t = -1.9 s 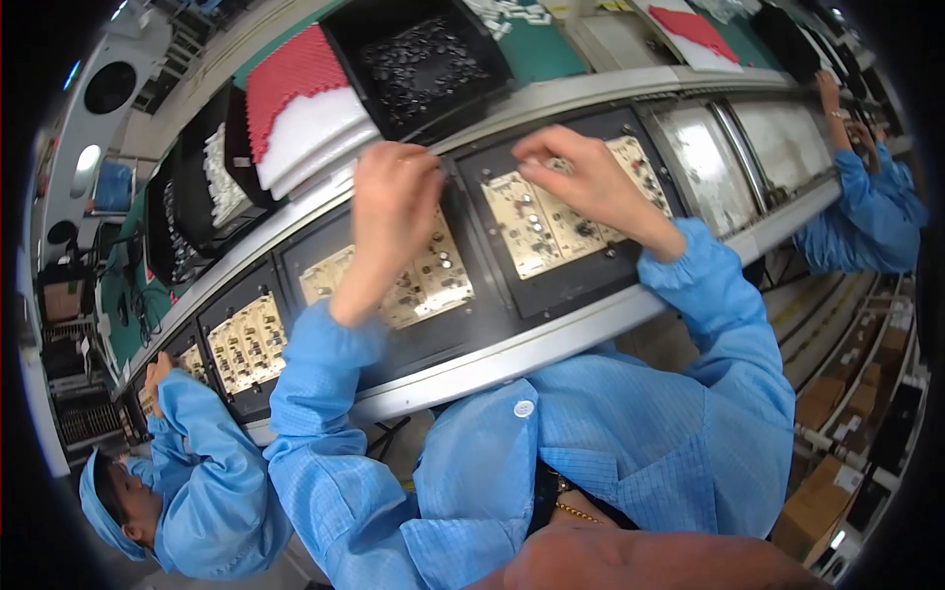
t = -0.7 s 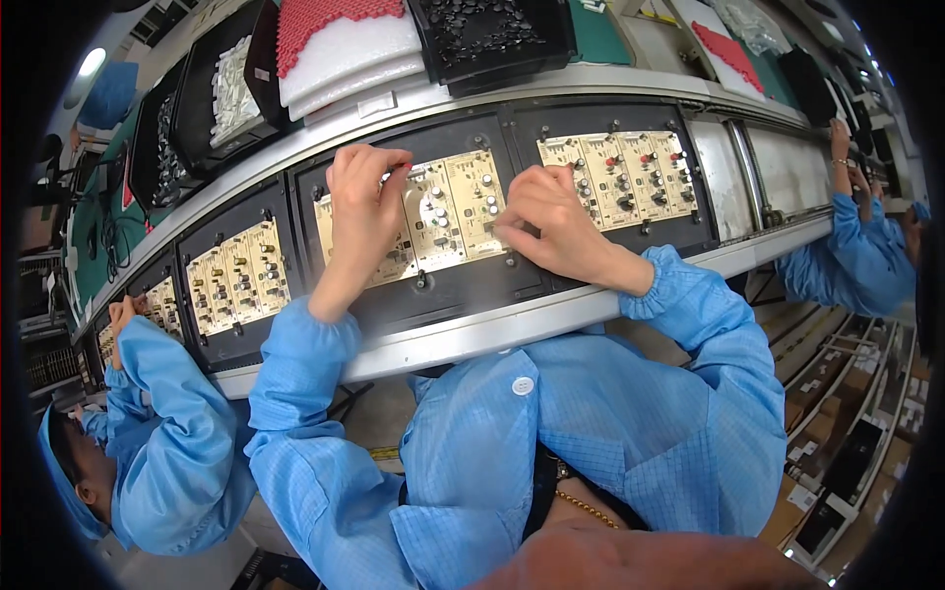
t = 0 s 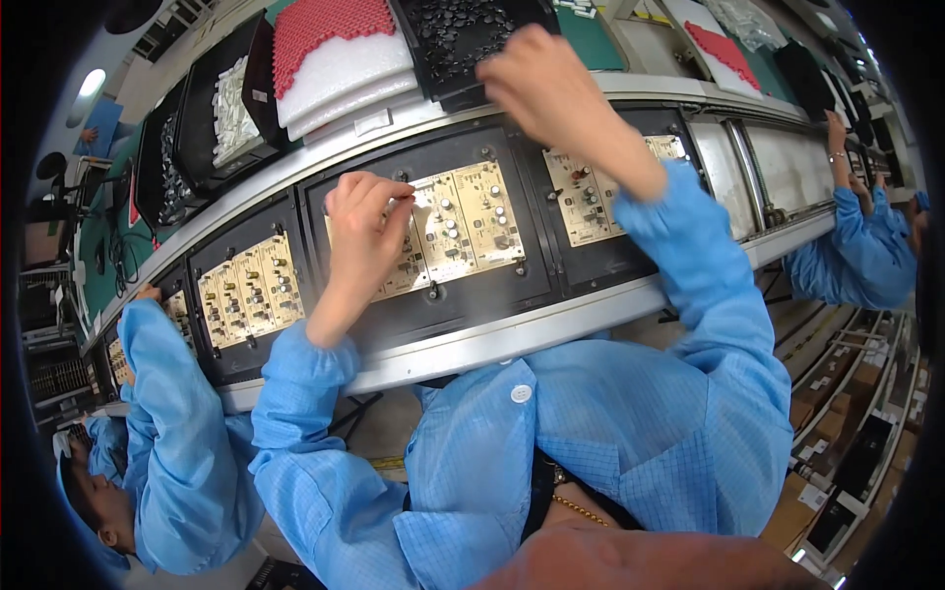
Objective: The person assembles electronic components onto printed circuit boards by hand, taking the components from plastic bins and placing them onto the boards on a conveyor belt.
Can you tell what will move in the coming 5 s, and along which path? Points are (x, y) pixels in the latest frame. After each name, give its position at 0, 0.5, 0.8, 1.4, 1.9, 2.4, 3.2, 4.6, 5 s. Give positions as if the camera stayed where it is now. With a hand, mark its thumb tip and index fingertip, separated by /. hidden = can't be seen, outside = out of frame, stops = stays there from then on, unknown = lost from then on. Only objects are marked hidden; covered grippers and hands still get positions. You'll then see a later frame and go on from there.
small red component: (411, 195) (471, 200) (490, 190) (490, 187) (499, 187) (508, 186) stops
small red component: hidden hidden hidden hidden hidden hidden hidden (417, 204) (447, 200)
black disc component: hidden hidden (459, 69) (500, 148) (498, 188) (496, 229) hidden (520, 230) (520, 230)
left hand: (411, 205)/(410, 195) (463, 208)/(465, 197) (480, 193)/(483, 185) (483, 193)/(488, 184) (482, 204)/(494, 190) (301, 61)/(294, 49) (279, 57)/(276, 55) (407, 208)/(407, 197) (440, 204)/(441, 195)
right hand: (498, 112)/(497, 98) (475, 90)/(475, 72) (466, 83)/(464, 71) (514, 167)/(516, 153) (497, 301)/(496, 291) (507, 237)/(504, 228) (486, 252)/(489, 249) (524, 170)/(524, 157) (498, 292)/(501, 275)

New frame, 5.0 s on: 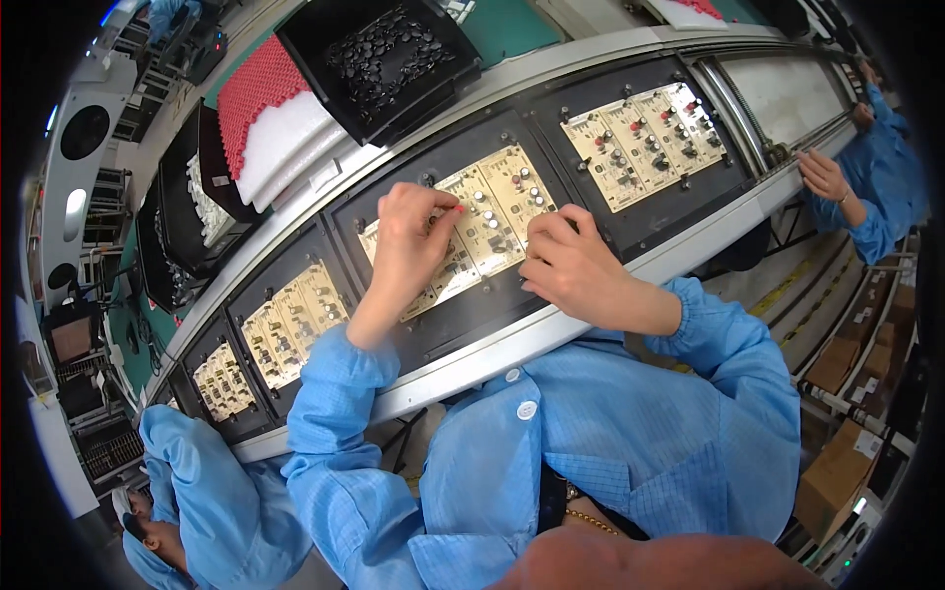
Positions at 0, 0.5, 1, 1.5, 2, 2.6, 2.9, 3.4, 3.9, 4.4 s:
small red component: (459, 209) (476, 195) hidden hidden hidden hidden hidden hidden hidden hidden
small red component: hidden hidden hidden hidden hidden hidden (288, 170) (385, 256) (419, 243) (440, 214)
black disc component: hidden (543, 194) (532, 185) (460, 239) (463, 259) (479, 250) (488, 245) (504, 236) stops
left hand: (452, 215)/(452, 207) (460, 205)/(462, 196) (462, 212)/(466, 203) (232, 189)/(220, 178) (276, 131)/(268, 115) (261, 122)/(255, 119) (284, 176)/(279, 169) (383, 265)/(379, 258) (414, 251)/(413, 244) (433, 220)/(433, 214)
right hand: (532, 290)/(532, 273) (543, 211)/(551, 197) (535, 200)/(539, 189) (490, 238)/(486, 225) (484, 256)/(484, 247) (469, 265)/(471, 259) (467, 267)/(464, 258) (352, 156)/(363, 114) (362, 169)/(356, 139) (353, 146)/(354, 135)

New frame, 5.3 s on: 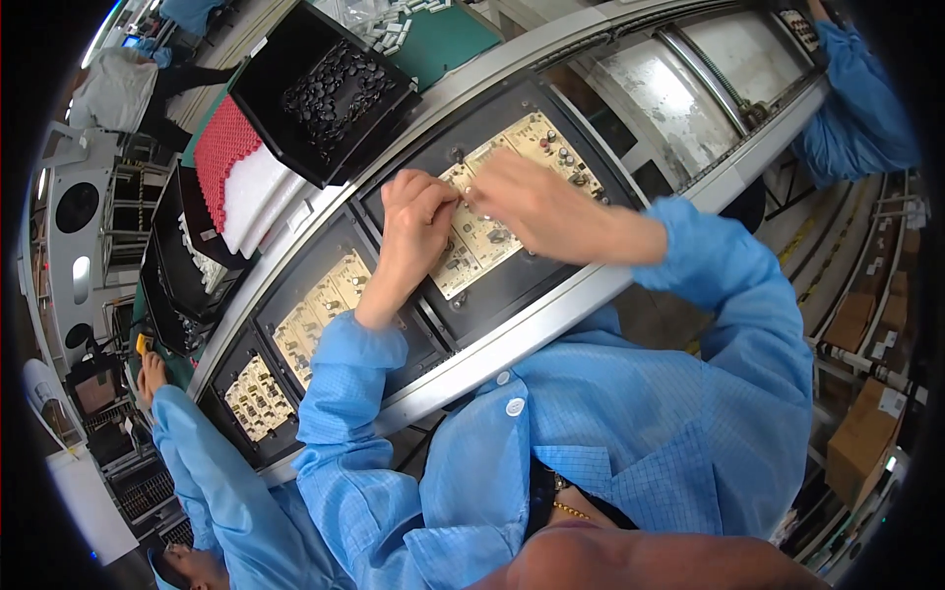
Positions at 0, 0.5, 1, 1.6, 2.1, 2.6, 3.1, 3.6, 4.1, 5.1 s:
small red component: hidden hidden hidden hidden (318, 242) (382, 249) (441, 206) hidden hidden hidden
black disc component: (467, 198) (468, 212) (470, 226) (495, 230) (504, 224) (513, 218) (522, 212) stops
left hand: (452, 209)/(455, 197) (465, 205)/(470, 196) (262, 193)/(251, 180) (270, 135)/(268, 129) (326, 237)/(320, 233) (394, 239)/(392, 231) (443, 208)/(445, 198) (451, 208)/(454, 199) (335, 237)/(324, 210) (245, 190)/(240, 188)
right hand: (477, 214)/(476, 203) (501, 301)/(500, 291) (488, 226)/(475, 213) (512, 232)/(513, 223) (492, 243)/(498, 236) (497, 248)/(497, 241) (516, 281)/(515, 260) (526, 277)/(525, 262) (480, 245)/(473, 235) (427, 290)/(429, 283)

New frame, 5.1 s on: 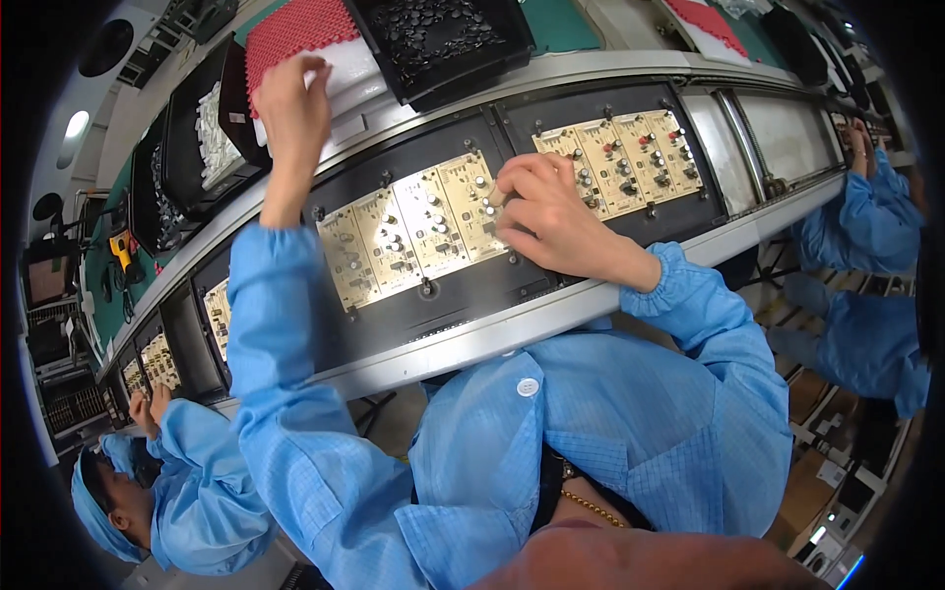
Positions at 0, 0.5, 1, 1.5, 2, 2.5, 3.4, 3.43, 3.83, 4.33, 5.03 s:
small red component: (326, 66) (360, 168) (470, 179) (483, 176) (494, 175) (505, 173) stops
small red component: hidden hidden hidden hidden hidden hidden (274, 100) (281, 106) (352, 173) (457, 184) (462, 183)
black disc component: hidden hidden hidden (399, 54) (502, 105) (502, 194) hidden hidden hidden (526, 214) (526, 214)
left hand: (325, 69)/(320, 65) (361, 172)/(359, 165) (459, 188)/(457, 181) (471, 182)/(470, 176) (482, 187)/(487, 181) (412, 163)/(420, 126) (270, 105)/(265, 102) (276, 111)/(272, 108) (346, 183)/(344, 175) (449, 188)/(449, 183) (452, 188)/(454, 184)
right hand: (506, 236)/(514, 229) (500, 235)/(506, 229) (409, 57)/(420, 47) (406, 61)/(412, 57) (514, 121)/(508, 108) (512, 203)/(507, 191) (487, 239)/(489, 235) (486, 238)/(489, 234) (487, 239)/(487, 231) (398, 68)/(403, 59) (417, 77)/(438, 78)

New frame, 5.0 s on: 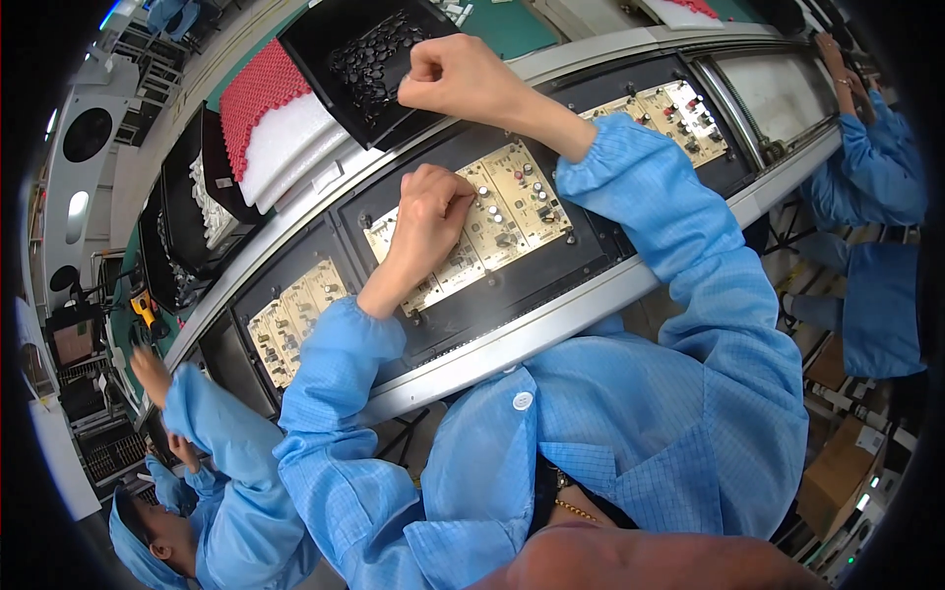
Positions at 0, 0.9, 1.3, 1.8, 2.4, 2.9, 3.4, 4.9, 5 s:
small red component: hidden hidden hidden (345, 201) (377, 221) (452, 203) (454, 203) (484, 189) (484, 189)
black disc component: (402, 97) (471, 202) (486, 223) hidden hidden (523, 226) (523, 226) hidden hidden
black disc component: hidden hidden hidden hidden hidden hidden (357, 94) (494, 207) (491, 222)
left hand: (466, 200)/(467, 196) (278, 147)/(269, 132) (290, 98)/(289, 93) (337, 210)/(333, 204) (366, 233)/(363, 225) (441, 213)/(440, 204) (443, 212)/(445, 204) (237, 179)/(232, 175) (233, 179)/(230, 175)
right hand: (408, 93)/(430, 90) (476, 214)/(468, 200) (487, 229)/(486, 222) (478, 254)/(482, 250) (479, 260)/(479, 251) (366, 102)/(372, 91) (351, 110)/(363, 100) (473, 228)/(475, 221) (474, 238)/(475, 231)

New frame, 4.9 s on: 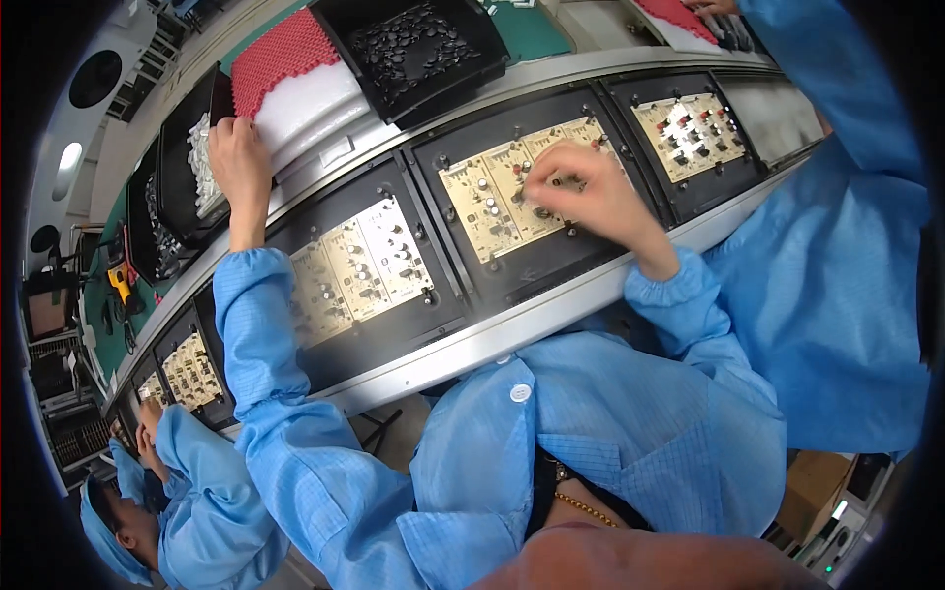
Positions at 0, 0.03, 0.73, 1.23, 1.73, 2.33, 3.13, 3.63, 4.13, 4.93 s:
small red component: hidden hidden (402, 195) (423, 198) (448, 187) (452, 190) (487, 182) (493, 181) (499, 181) (509, 180)
black disc component: (524, 192) (519, 208) (534, 210) (544, 211) (544, 211) (544, 211) (544, 211) (544, 211) hidden hidden
black disc component: hidden hidden hidden hidden hidden hidden (457, 80) (519, 104) (538, 180) (455, 248)
left hand: (253, 129)/(248, 124) (250, 128)/(246, 123) (398, 197)/(399, 190) (420, 200)/(422, 192) (440, 192)/(442, 186) (447, 195)/(447, 185) (478, 186)/(482, 177) (482, 185)/(486, 178) (457, 184)/(468, 167) (249, 137)/(241, 134)
right hand: (534, 196)/(536, 189) (532, 208)/(534, 201) (507, 231)/(513, 226) (531, 207)/(528, 191) (516, 170)/(520, 164) (374, 100)/(378, 89) (459, 86)/(461, 78) (524, 111)/(524, 99) (546, 190)/(544, 177) (465, 252)/(467, 248)

